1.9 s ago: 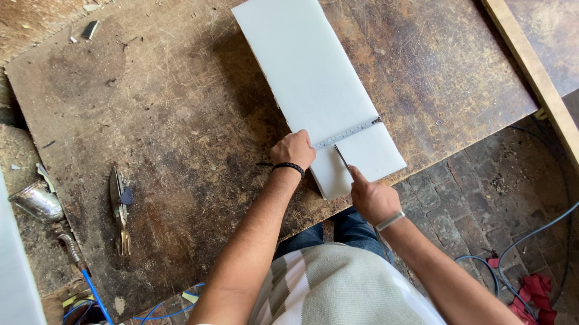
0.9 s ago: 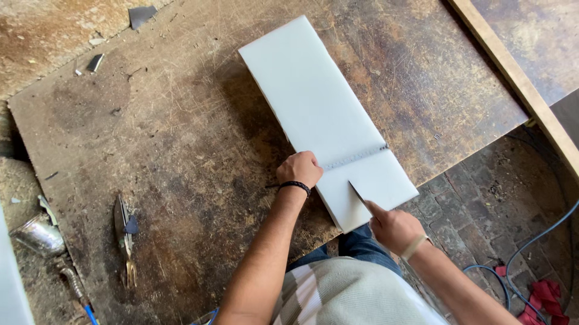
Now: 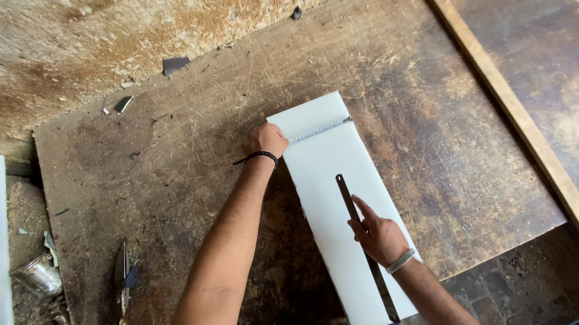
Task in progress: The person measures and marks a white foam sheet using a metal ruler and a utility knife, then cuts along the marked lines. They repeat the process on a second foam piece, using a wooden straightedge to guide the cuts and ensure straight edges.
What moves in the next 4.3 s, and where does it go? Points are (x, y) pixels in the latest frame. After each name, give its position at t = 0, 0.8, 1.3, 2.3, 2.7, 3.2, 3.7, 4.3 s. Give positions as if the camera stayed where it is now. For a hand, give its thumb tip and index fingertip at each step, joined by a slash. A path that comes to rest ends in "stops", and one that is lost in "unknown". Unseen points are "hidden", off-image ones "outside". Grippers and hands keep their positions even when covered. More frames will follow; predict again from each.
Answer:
blue tape measure: (283, 143) (280, 134) (278, 132) (277, 134) (272, 129) (275, 133) (266, 149) hidden
long flat metal blade: (367, 248) (351, 229) (336, 194) (331, 195) (321, 186) (330, 202) (350, 221) (451, 236)
left hand: (282, 141)/(281, 139) (281, 135)/(279, 133) (280, 136)/(276, 135) (279, 137)/(274, 134) (276, 133)/(273, 132) (276, 134)/(273, 132) (270, 145)/(270, 146) (266, 207)/(251, 204)
right hand: (350, 224)/(353, 196) (334, 207)/(335, 184) (324, 172)/(324, 150) (315, 165)/(312, 148) (316, 168)/(313, 149) (313, 169)/(310, 151) (339, 197)/(344, 174) (435, 235)/(440, 226)

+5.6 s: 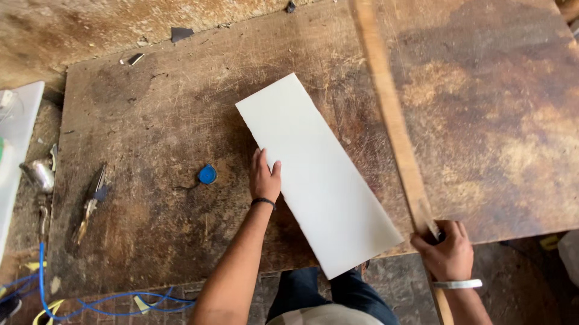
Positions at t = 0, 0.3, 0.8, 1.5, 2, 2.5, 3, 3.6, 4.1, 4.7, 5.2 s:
long flat metal blade: (436, 237) (360, 258) (344, 249) (363, 261) (374, 282) (370, 280) (370, 282) (338, 182) (325, 170) (296, 107) (270, 86)
long wooden straightedge: (403, 149) (295, 161) (287, 165) (294, 169) (299, 172) (302, 176) (302, 175) (298, 176) (290, 167) (289, 159) (284, 153)
left hand: (279, 161)/(263, 148) (296, 154)/(273, 134) (299, 160)/(270, 135) (301, 161)/(274, 137) (334, 183)/(327, 156) (344, 225)/(356, 168) (343, 224)/(354, 170) (296, 145)/(271, 122) (294, 148)/(267, 124) (298, 160)/(273, 126) (296, 154)/(269, 128)
right hand: (413, 237)/(434, 226) (335, 253)/(350, 239) (321, 245)/(333, 231) (329, 256)/(348, 230) (346, 279)/(360, 259) (342, 276)/(356, 258) (343, 277)/(357, 255) (337, 234)/(338, 225) (327, 211)/(334, 208) (317, 151)/(320, 151) (279, 115)/(290, 116)

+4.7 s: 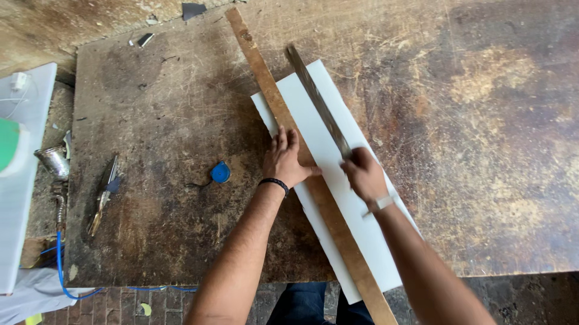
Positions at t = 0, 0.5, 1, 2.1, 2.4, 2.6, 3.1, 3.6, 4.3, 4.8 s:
long flat metal blade: (320, 107) (289, 77) (285, 76) (307, 115) (287, 115) (282, 107) (309, 155) (323, 170) outside (350, 214)
long wooden straightedge: (309, 167) (304, 161) (298, 157) (300, 161) (301, 164) (302, 162) (308, 175) (325, 192) (349, 238) (337, 215)
left hand: (320, 171)/(291, 128) (318, 162)/(287, 129) (312, 157)/(281, 130) (309, 182)/(284, 128) (308, 183)/(284, 128) (308, 184)/(287, 129) (308, 182)/(286, 127) (338, 237)/(315, 172) (344, 236)/(319, 174) (336, 223)/(309, 163)
right hand: (344, 162)/(347, 160) (299, 113)/(312, 114) (296, 112)/(310, 113) (320, 156)/(322, 136) (298, 158)/(301, 133) (289, 132)/(289, 111) (320, 179)/(314, 158) (331, 199)/(329, 175) outside (379, 266)/(378, 246)

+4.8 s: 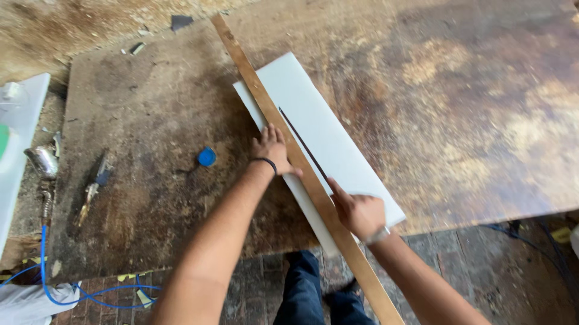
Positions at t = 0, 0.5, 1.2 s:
long flat metal blade: (308, 152) (268, 91) (325, 185)
long wooden straightedge: (302, 168) (287, 138) (301, 158)
right hand: (335, 197)/(331, 176) (280, 109)/(272, 92) (341, 215)/(332, 191)

